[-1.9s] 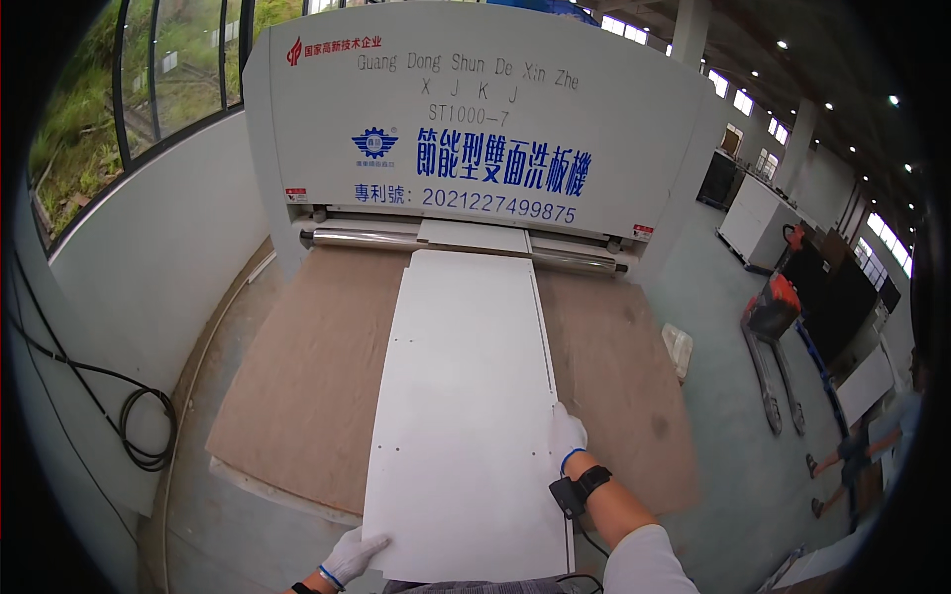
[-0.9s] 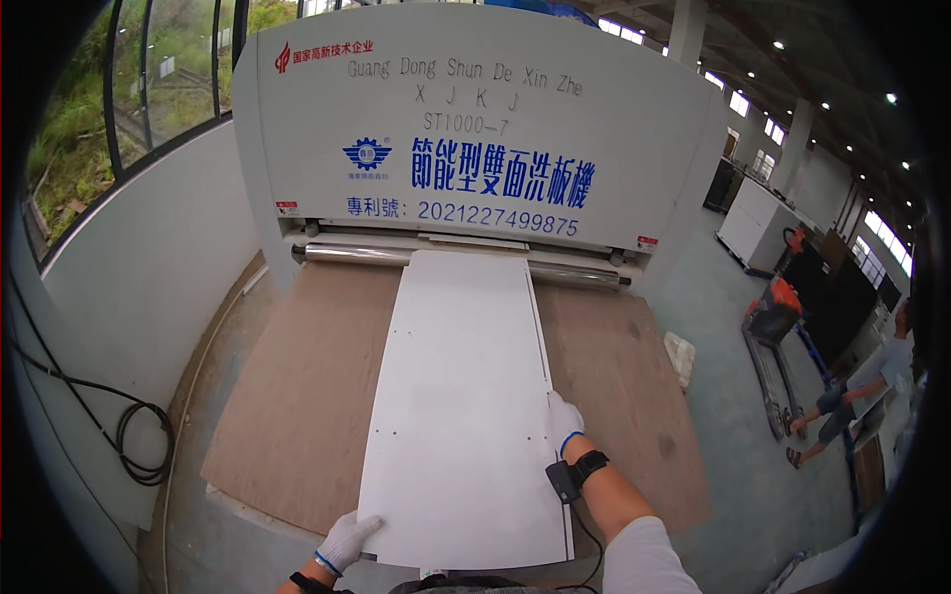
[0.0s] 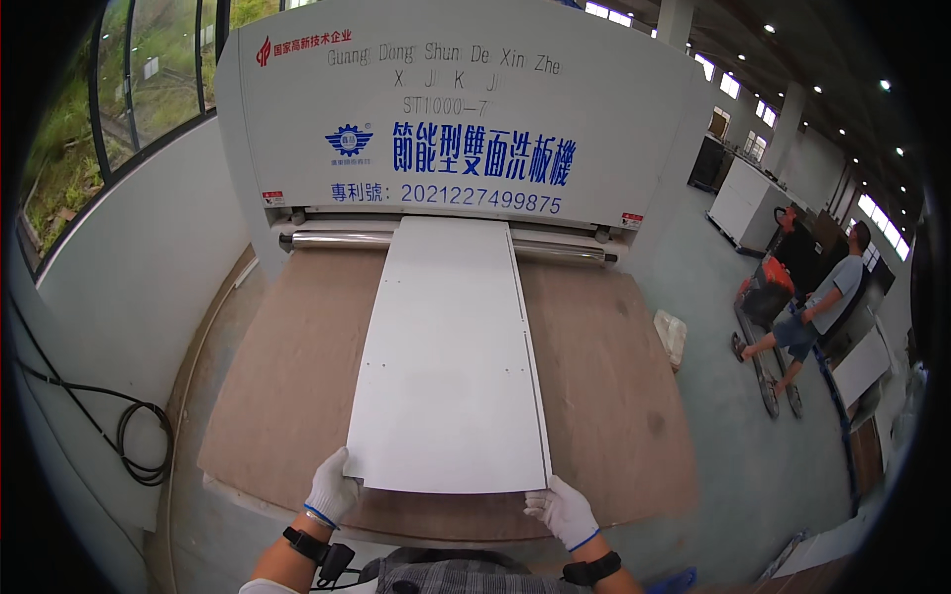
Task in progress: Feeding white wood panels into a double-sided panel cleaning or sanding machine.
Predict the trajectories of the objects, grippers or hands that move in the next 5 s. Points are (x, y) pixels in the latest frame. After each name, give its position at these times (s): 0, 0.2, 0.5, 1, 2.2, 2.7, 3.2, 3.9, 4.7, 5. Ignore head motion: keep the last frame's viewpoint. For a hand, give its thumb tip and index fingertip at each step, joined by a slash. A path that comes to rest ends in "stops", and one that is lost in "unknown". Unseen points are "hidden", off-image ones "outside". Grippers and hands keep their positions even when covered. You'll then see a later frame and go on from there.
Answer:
white grooved wood panel: (449, 336) (451, 330) (450, 326) (448, 313) hidden hidden hidden (448, 245) stops
white grooved wood panel with two large holes: hidden hidden hidden hidden hidden hidden hidden hidden (798, 363) (645, 341)
left hand: (342, 449)/(357, 444) (345, 440)/(361, 428) (350, 443)/(365, 418) (353, 422)/(364, 396) unknown
right hand: (554, 478)/(537, 483) (558, 467)/(540, 471) (554, 457)/(534, 460) (550, 441)/(530, 439) outside outside outside (842, 539)/(847, 530) (807, 434)/(790, 428) (735, 399)/(711, 404)

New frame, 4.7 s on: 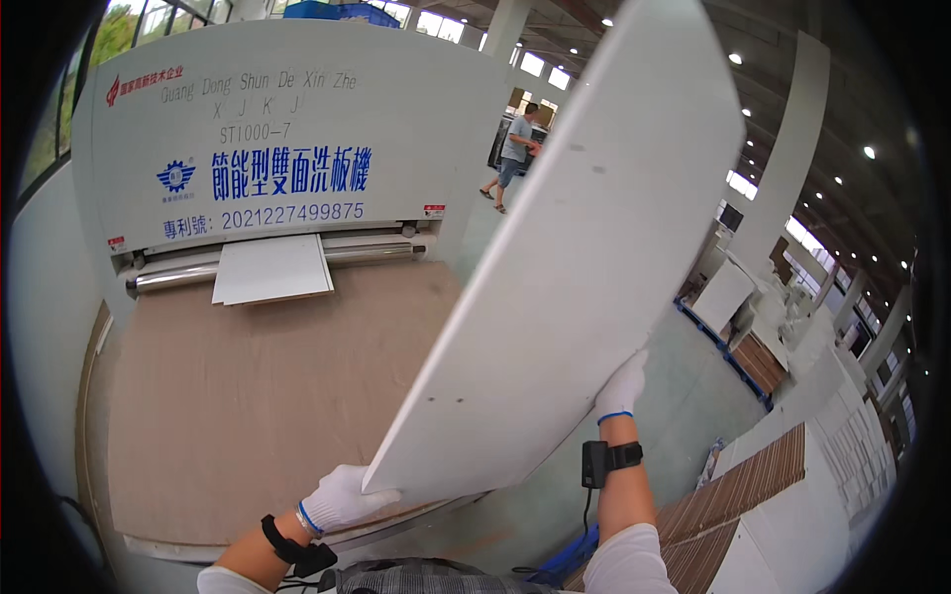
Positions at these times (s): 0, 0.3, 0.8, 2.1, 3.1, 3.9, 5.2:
white grooved wood panel with two large holes: (580, 282) (418, 296) (369, 333) (534, 455) (395, 531) (422, 496) (262, 352)
left hand: (395, 498)/(396, 480) (341, 508)/(344, 501) (306, 535)/(305, 522) outside/(448, 580) (354, 547)/(344, 497) (315, 489)/(307, 506) (204, 473)/(218, 496)
right hand: (646, 351)/(627, 352) (552, 338)/(533, 349) (481, 344)/(457, 359) (465, 425)/(446, 424) (509, 521)/(483, 508) (517, 537)/(501, 521) (370, 419)/(357, 418)

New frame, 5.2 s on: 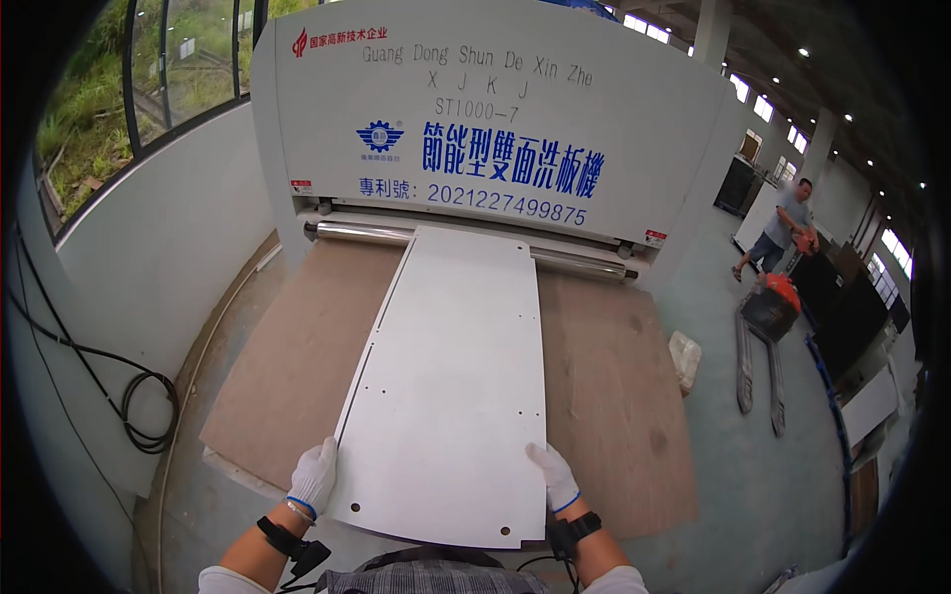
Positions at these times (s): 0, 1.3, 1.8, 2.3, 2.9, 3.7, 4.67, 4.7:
white grooved wood panel with two large holes: (453, 364) (463, 336) (460, 334) (463, 320) (463, 282) stops
left hand: (330, 441)/(334, 461) (358, 417)/(368, 411) (356, 400)/(367, 393) (342, 385)/(343, 383) (313, 447)/(315, 444) (318, 450)/(316, 446) (139, 498)/(144, 496) (136, 497)/(141, 495)
right hand: (530, 446)/(517, 438) (536, 474)/(524, 466) (528, 459)/(520, 446) (539, 452)/(525, 449) (510, 463)/(495, 462) (502, 469)/(487, 468) (365, 442)/(368, 445) (367, 443)/(371, 446)

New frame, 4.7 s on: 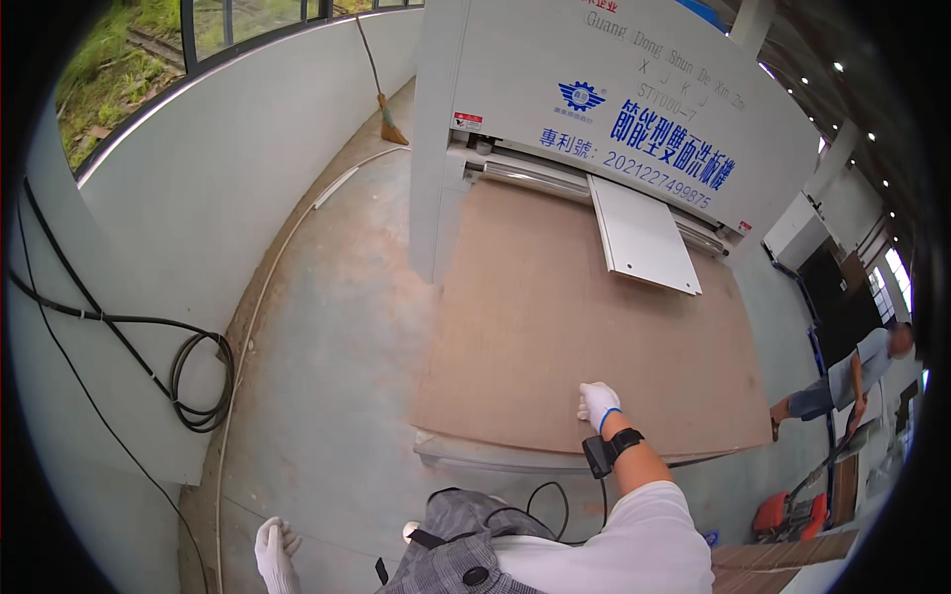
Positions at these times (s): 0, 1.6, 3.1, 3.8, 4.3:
left hand: (272, 526)/(275, 519) (320, 121)/(323, 126) (453, 56)/(455, 59) (496, 60)/(497, 63) (533, 61)/(533, 65)
right hand: (581, 388)/(587, 390) (384, 191)/(378, 195) (465, 87)/(462, 90) (509, 69)/(508, 71) (536, 74)/(535, 76)

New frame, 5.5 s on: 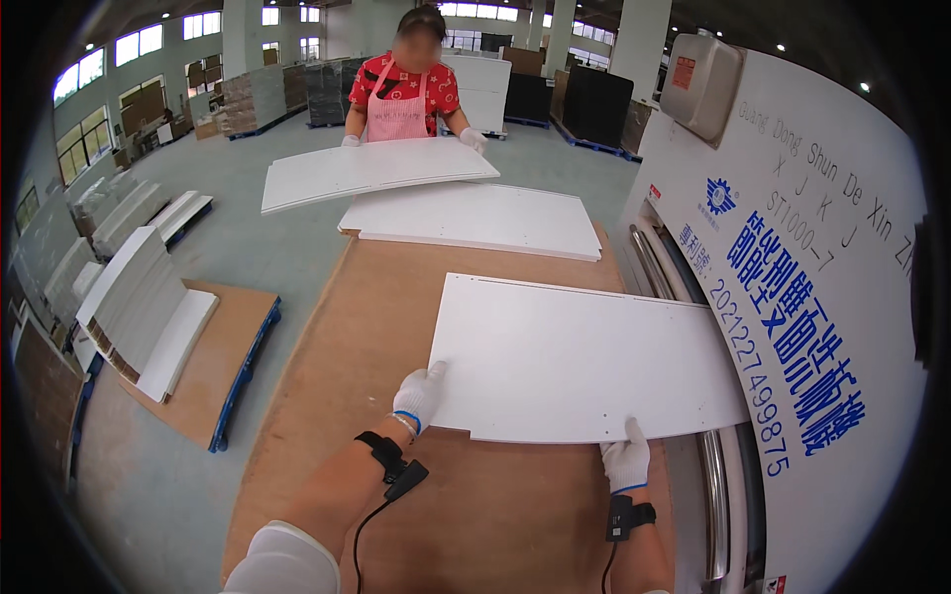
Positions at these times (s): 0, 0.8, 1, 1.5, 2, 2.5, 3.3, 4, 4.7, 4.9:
white grooved wood panel: (587, 364) (411, 493) (403, 519) (405, 541) (398, 542) (408, 555) (409, 553) (417, 559) stops
left hand: (439, 364)/(431, 382) (219, 506)/(226, 512) (214, 523)/(223, 528) (207, 524)/(218, 530) (192, 521)/(204, 523) (193, 521)/(204, 524) (197, 527)/(207, 539) (203, 524)/(214, 530) (201, 515)/(213, 518) (201, 514)/(210, 517)
right hand: (631, 419)/(628, 409) (434, 587)/(410, 570) outside/(400, 591) outside outside outside outside outside outside (429, 592)/(440, 564)

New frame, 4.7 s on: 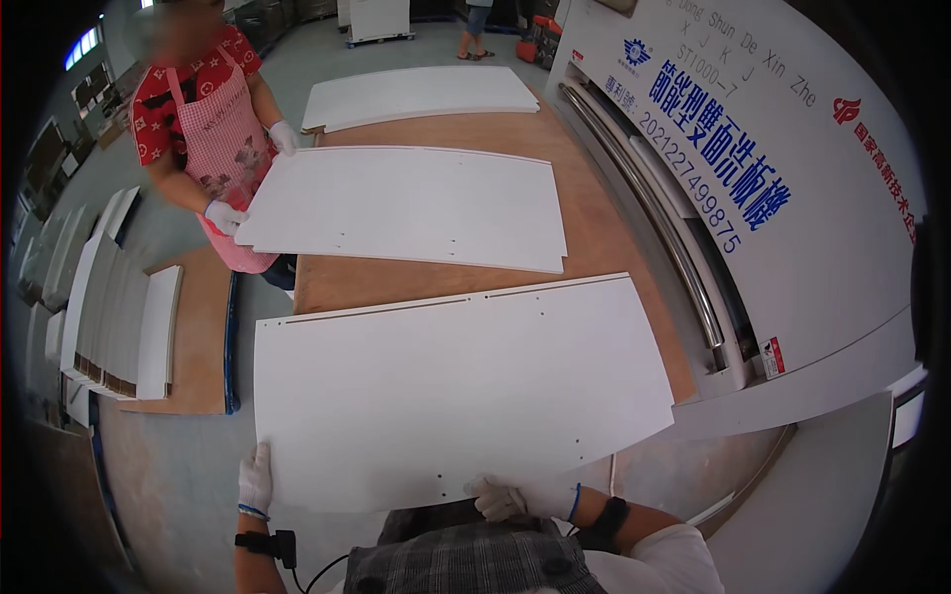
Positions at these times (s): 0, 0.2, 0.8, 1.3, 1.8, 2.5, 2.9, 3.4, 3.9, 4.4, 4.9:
white grooved wood panel with two large holes: hidden hidden (681, 172) (681, 172) (681, 172) (655, 159) (642, 157) (628, 155) (626, 154) (629, 148) (624, 138)
left hand: (261, 443)/(270, 446) (260, 442)/(267, 447) (259, 447)/(239, 434) (265, 443)/(241, 426) (281, 446)/(257, 427) (284, 425)/(262, 398) (303, 415)/(280, 388) (314, 406)/(291, 382) (381, 338)/(366, 318) (496, 233)/(485, 237) (516, 209)/(516, 216)
right hand: (489, 472)/(476, 483) (503, 376)/(495, 363) (507, 268)/(497, 262) (604, 274)/(593, 276) (620, 248)/(615, 254) (629, 218)/(616, 216) (627, 211)/(622, 208) (617, 207)/(611, 202) (595, 209)/(589, 203) (580, 209)/(571, 202) (560, 211)/(550, 205)

